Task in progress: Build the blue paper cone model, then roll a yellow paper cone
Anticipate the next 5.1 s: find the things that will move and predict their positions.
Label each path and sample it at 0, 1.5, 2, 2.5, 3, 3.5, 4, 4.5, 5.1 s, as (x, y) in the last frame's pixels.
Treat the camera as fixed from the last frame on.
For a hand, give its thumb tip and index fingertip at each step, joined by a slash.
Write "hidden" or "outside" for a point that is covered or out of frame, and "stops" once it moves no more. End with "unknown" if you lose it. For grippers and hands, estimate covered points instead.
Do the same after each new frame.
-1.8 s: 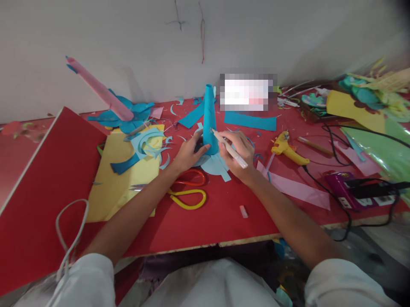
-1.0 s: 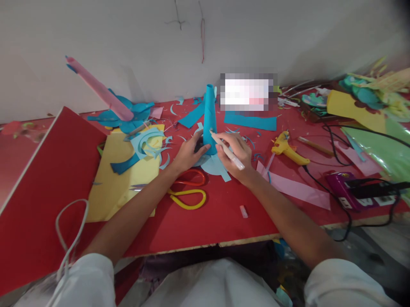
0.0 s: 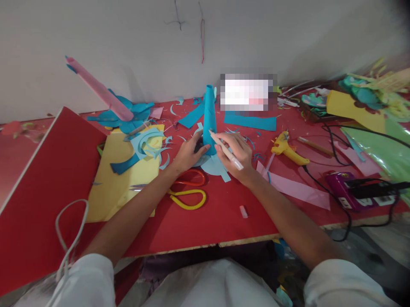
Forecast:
white pen: (226, 150) (227, 140) (232, 139) (234, 158) (230, 143) (233, 141) (236, 148) stops
left hand: (209, 146)/(207, 131) (208, 144)/(205, 130) (209, 144)/(205, 130) (205, 139)/(204, 131) (211, 145)/(208, 132) (214, 150)/(210, 130) (210, 145)/(207, 130) stops
right hand: (218, 146)/(214, 138) (218, 139)/(217, 132) (224, 136)/(219, 128) (219, 149)/(213, 144) (214, 141)/(225, 138) (220, 137)/(224, 133) (223, 140)/(219, 134) (220, 142)/(218, 139) (220, 142)/(218, 144)

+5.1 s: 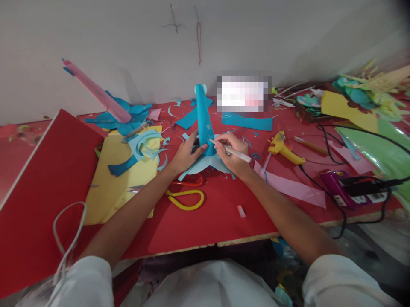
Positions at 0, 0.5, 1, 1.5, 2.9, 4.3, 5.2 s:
white pen: (231, 151) (232, 152) (231, 153) (231, 154) (228, 144) (224, 143) (224, 147)
left hand: (208, 146)/(205, 131) (205, 143)/(204, 133) (205, 143)/(205, 132) (205, 143)/(205, 132) (209, 148)/(201, 143) (202, 146)/(202, 130) (203, 145)/(202, 133)
right hand: (217, 143)/(216, 145) (217, 143)/(217, 147) (216, 145)/(216, 150) (216, 147)/(216, 152) (215, 139)/(214, 135) (207, 144)/(213, 132) (216, 138)/(212, 136)

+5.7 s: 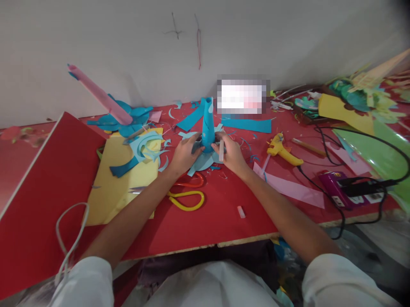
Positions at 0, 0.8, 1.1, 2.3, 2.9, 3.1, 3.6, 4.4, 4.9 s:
blue paper cone model with light blue base: (208, 135) (210, 135) (211, 136) (206, 141) (207, 145) (203, 141) stops
white pen: (222, 148) (224, 145) (225, 144) (225, 146) (233, 142) (228, 144) (224, 146) (225, 144) (228, 144)
left hand: (204, 147)/(203, 135) (206, 145)/(204, 132) (208, 149)/(205, 132) (216, 155)/(211, 135) (216, 155)/(211, 135) (212, 149)/(206, 134) (203, 141)/(203, 133) (207, 144)/(205, 134) (206, 144)/(204, 135)
right hand: (210, 145)/(211, 137) (210, 143)/(212, 135) (211, 143)/(214, 135) (211, 145)/(214, 135) (225, 134)/(221, 132) (216, 139)/(215, 136) (211, 146)/(214, 139) (208, 147)/(214, 138) (217, 139)/(218, 138)

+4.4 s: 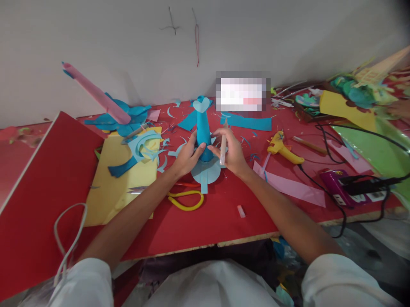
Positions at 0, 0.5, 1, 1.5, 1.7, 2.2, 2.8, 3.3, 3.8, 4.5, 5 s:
white pen: (224, 143) (227, 143) (224, 146) (219, 151) (220, 150) (220, 151) (222, 150) (239, 140) (240, 138) (234, 149) (235, 147)
left hand: (206, 144)/(204, 133) (205, 143)/(203, 133) (202, 140)/(200, 131) (205, 143)/(202, 134) (205, 142)/(202, 133) (205, 143)/(202, 134) (205, 143)/(202, 133) (204, 143)/(201, 134) (204, 142)/(201, 133) (215, 155)/(205, 136) (214, 155)/(205, 135)
right hand: (207, 146)/(213, 137) (216, 138)/(217, 137) (212, 142)/(212, 140) (213, 144)/(210, 147) (214, 143)/(211, 146) (213, 144)/(210, 145) (216, 142)/(214, 145) (225, 131)/(227, 136) (223, 132)/(226, 138) (222, 136)/(215, 132) (226, 142)/(223, 132)

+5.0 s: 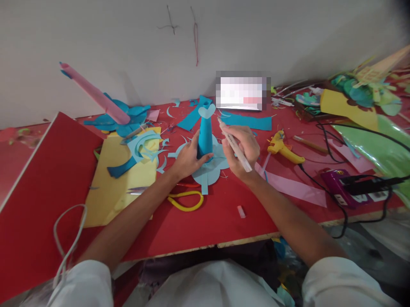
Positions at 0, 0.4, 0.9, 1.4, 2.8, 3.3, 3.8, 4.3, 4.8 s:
white pen: (235, 147) (231, 149) (230, 149) (228, 150) (227, 149) (228, 151) stops
right hand: (225, 142)/(223, 132) (222, 147)/(218, 133) (222, 146)/(217, 132) (219, 149)/(217, 135) (218, 149)/(216, 134) (218, 148)/(216, 135) (219, 148)/(216, 136) stops

